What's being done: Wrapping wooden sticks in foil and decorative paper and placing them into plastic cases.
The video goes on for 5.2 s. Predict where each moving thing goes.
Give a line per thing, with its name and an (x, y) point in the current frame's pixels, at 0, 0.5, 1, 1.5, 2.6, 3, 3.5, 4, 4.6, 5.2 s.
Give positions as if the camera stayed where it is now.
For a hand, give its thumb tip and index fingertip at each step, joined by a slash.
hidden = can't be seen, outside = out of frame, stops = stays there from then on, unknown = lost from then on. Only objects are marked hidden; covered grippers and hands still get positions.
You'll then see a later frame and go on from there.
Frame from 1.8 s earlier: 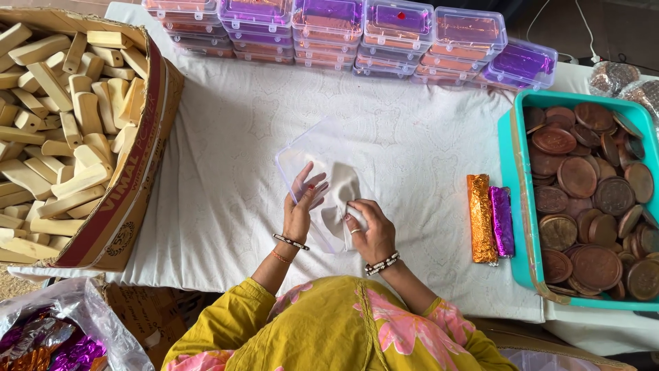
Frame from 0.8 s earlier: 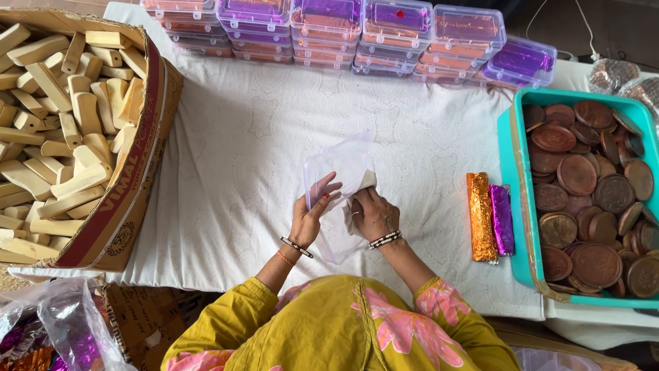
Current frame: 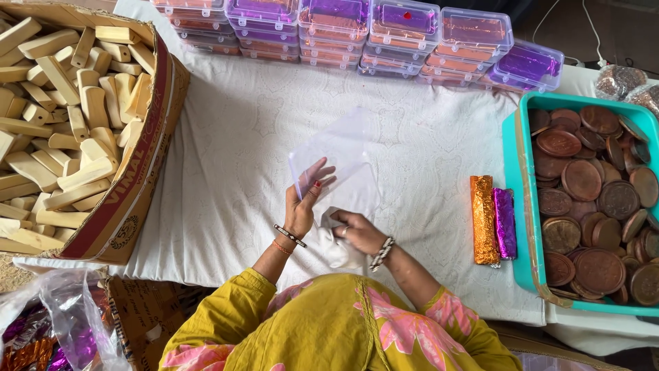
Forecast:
clear plastic hinged case: (335, 180) (291, 172) (320, 198) (337, 190) stops
white wiping cloth: (334, 223) (407, 222) (410, 209) (413, 212) (483, 143) stops
orange foil-wrapped stick: (484, 220) (484, 220) (484, 220) (484, 220) (484, 220) (484, 220) (484, 220) (484, 220) (489, 198) (481, 204)
left hand: (320, 182)/(324, 160) (275, 177)/(273, 157) (302, 192)/(304, 181) (292, 210)/(263, 194) (302, 221)/(285, 202) (302, 221)/(286, 202) (304, 219)/(286, 201) (308, 208)/(299, 193) (301, 209)/(297, 199) (300, 210)/(297, 199)
right hand: (336, 230)/(326, 223) (412, 218)/(418, 209) (407, 229)/(415, 208) (406, 234)/(412, 215) (468, 149)/(484, 134) (481, 153)/(487, 149) (452, 185)/(455, 182) (478, 222)/(492, 215) (473, 226)/(491, 214) (480, 224)/(488, 215)

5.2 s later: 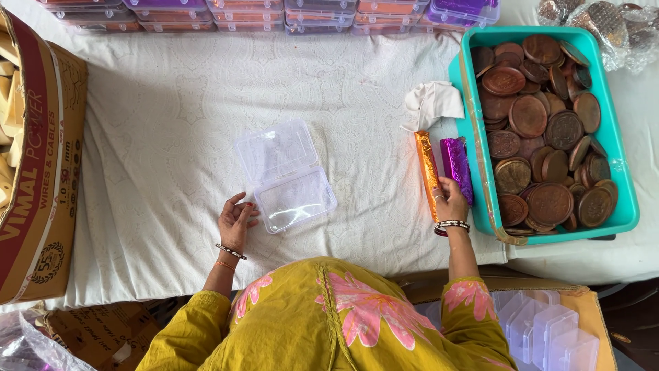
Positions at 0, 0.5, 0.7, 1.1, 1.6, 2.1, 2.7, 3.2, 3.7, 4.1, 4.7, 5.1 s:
orange foil-wrapped stick: (427, 173) (427, 172) (427, 167) (429, 168) (392, 175) (313, 206) (292, 198) (296, 194) (299, 214) (298, 215) (305, 212) (304, 212)
left hand: (250, 205)/(245, 194) (251, 206)/(246, 195) (250, 205)/(246, 194) (250, 205)/(246, 194) (242, 201)/(228, 188) (301, 215)/(291, 163) (282, 201)/(281, 191) (259, 202)/(256, 196) (267, 224)/(264, 219) (270, 227)/(267, 219) (266, 231)/(252, 221) (270, 232)/(269, 227)
right hand: (434, 188)/(440, 178) (440, 186)/(441, 178) (442, 186)/(442, 178) (424, 191)/(445, 180) (406, 189)/(402, 182) (343, 209)/(332, 204) (324, 203)/(315, 194) (323, 202)/(316, 187) (312, 211)/(307, 201) (312, 211)/(306, 205) (339, 200)/(344, 191) (328, 216)/(330, 211)

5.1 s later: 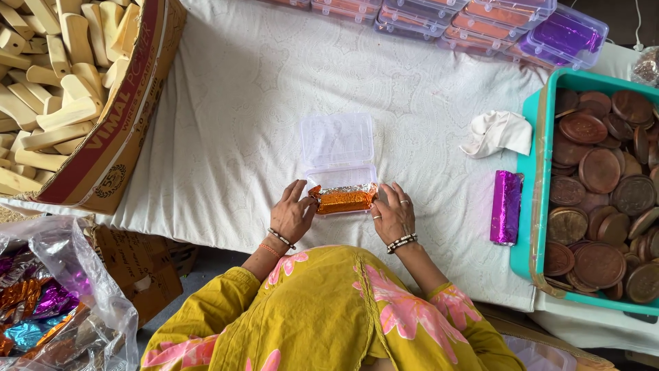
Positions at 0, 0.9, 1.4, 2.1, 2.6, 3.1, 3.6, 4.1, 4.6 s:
purple foil-wrapped stick: (505, 207) (510, 194) (507, 195) (476, 200) (479, 198) (466, 197) (370, 197) (352, 191) (342, 179)
left hand: (314, 207)/(314, 202) (288, 186)/(288, 192) (286, 185)/(287, 187) (284, 186)/(286, 188) (283, 187)/(286, 188) (283, 187)/(287, 186) (349, 203)/(353, 161) (334, 196)/(338, 165) (318, 182)/(314, 169)
right hand: (372, 208)/(375, 204) (495, 205)/(514, 195) (495, 212)/(514, 199) (480, 209)/(491, 195) (492, 208)/(502, 201) (469, 207)/(469, 200) (391, 207)/(373, 203) (373, 190)/(359, 182) (354, 198)/(356, 175)

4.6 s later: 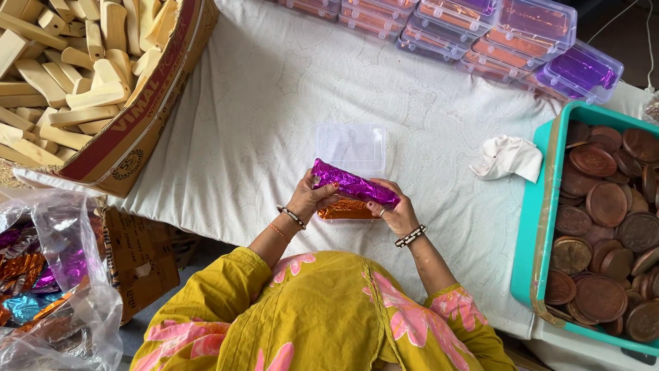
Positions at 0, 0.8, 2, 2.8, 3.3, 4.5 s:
clear plastic hinged case: (351, 167) (351, 167) (351, 167) (351, 167) (351, 167) (353, 200)
left hand: (333, 184)/(330, 171) (336, 201)/(340, 180) (334, 202)/(335, 182) (333, 194)/(332, 178) (326, 192)/(321, 182) (324, 206)/(315, 180)
right hand: (368, 203)/(371, 181) (375, 203)/(374, 194) (368, 202)/(373, 175) (368, 199)/(372, 182) (373, 197)/(377, 188) (382, 207)/(389, 191)

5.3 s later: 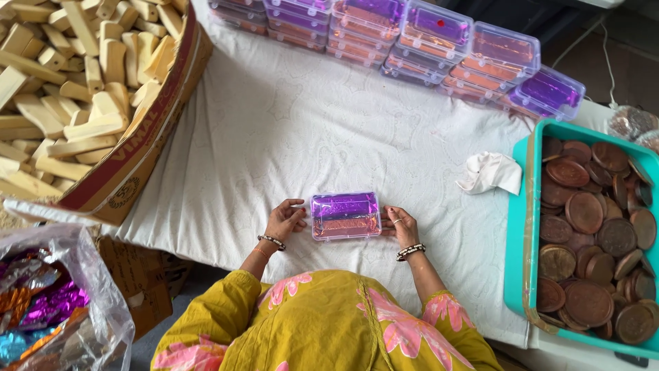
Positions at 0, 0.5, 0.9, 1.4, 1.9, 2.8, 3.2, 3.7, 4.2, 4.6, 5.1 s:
clear plastic hinged case: (345, 215) (346, 217) (347, 215) (346, 212) (347, 209) (488, 172) (588, 124) (574, 92) (558, 88) (562, 82) outside
orange foil-wrapped stick: (346, 227) (348, 228) (348, 227) (348, 223) (348, 221) (482, 184) (577, 136) (564, 103) (551, 101) (555, 95) (555, 89)
purple foil-wrapped stick: (344, 205) (344, 207) (346, 205) (345, 202) (347, 199) (491, 162) (594, 116) (577, 86) (559, 81) (562, 75) (562, 68)
left hand: (303, 211)/(304, 203) (304, 215)/(306, 207) (311, 220)/(310, 209) (314, 222)/(309, 203) (315, 220)/(311, 203) (335, 207)/(332, 182) (332, 201)/(331, 180) (333, 205)/(330, 185) (333, 207)/(329, 187) (333, 206)/(329, 186) (335, 199)/(332, 178)
right hand: (391, 209)/(384, 207) (391, 208)/(385, 208) (390, 206)/(385, 207) (385, 209)/(382, 210) (379, 218)/(379, 210) (518, 199)/(519, 194) (621, 153)/(619, 151) (607, 111)/(605, 112) (586, 99)/(587, 98) (592, 98)/(591, 96) (495, 136)/(501, 130)

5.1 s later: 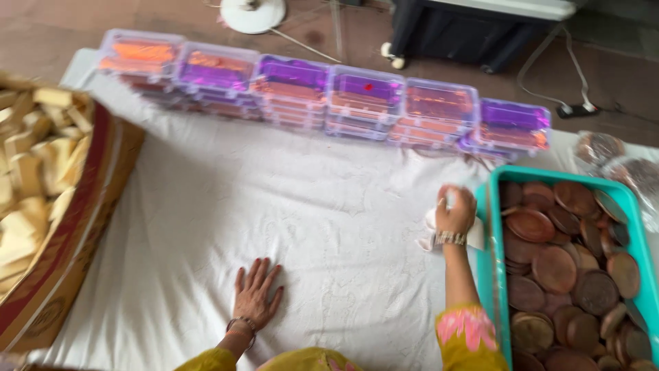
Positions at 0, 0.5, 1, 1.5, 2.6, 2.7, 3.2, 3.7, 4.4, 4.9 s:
white wiping cloth: (449, 229) (442, 252) (351, 290) (372, 285) (372, 291) stops
bare wooden stick: outside outside outside outside outside outside outside outside (4, 233) outside
left hand: (279, 289)/(276, 264) (270, 290)/(266, 266) (266, 324)/(266, 296) (38, 268)/(7, 252) (30, 277)/outside (22, 277)/outside outside (20, 269)/outside (59, 231)/(17, 229) (34, 228)/(10, 223)
right hand: (445, 193)/(450, 185) (424, 262)/(432, 246) (343, 304)/(352, 286) (360, 300)/(371, 277) (359, 302)/(371, 283) stops

